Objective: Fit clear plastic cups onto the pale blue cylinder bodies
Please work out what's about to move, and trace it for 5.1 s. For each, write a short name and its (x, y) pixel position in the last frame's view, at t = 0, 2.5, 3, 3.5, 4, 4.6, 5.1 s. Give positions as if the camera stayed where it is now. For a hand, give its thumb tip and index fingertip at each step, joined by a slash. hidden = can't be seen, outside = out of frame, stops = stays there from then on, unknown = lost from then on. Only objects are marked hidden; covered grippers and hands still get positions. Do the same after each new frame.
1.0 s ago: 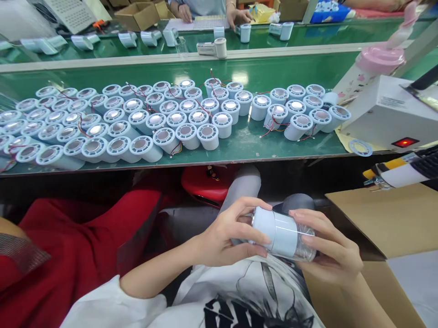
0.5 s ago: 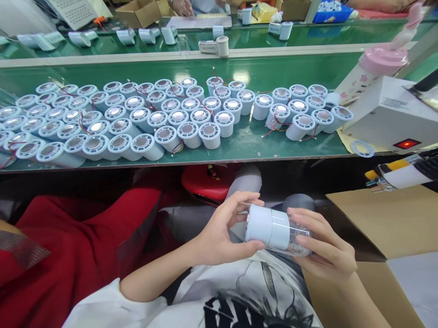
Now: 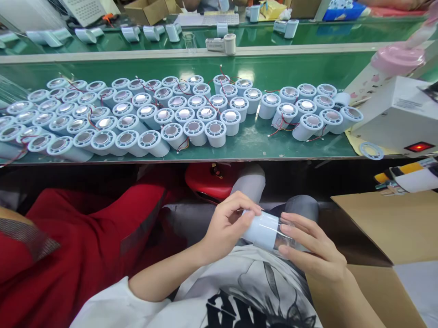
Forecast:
pale blue cylinder body: (261, 230) (64, 131) (58, 115) (58, 115) (58, 115) (58, 115) hidden
clear plastic cup: (288, 239) hidden hidden hidden (283, 194) (278, 206) (272, 204)
pale blue cylinder body: (216, 133) (216, 133) (207, 138) (231, 172) (253, 215) (254, 206) (259, 203)
left hand: (257, 213)/(261, 218) (12, 124)/(2, 123) (217, 136)/(198, 130) (227, 149)/(232, 159) (268, 199)/(271, 205) (269, 230)/(266, 194) (266, 217)/(265, 186)

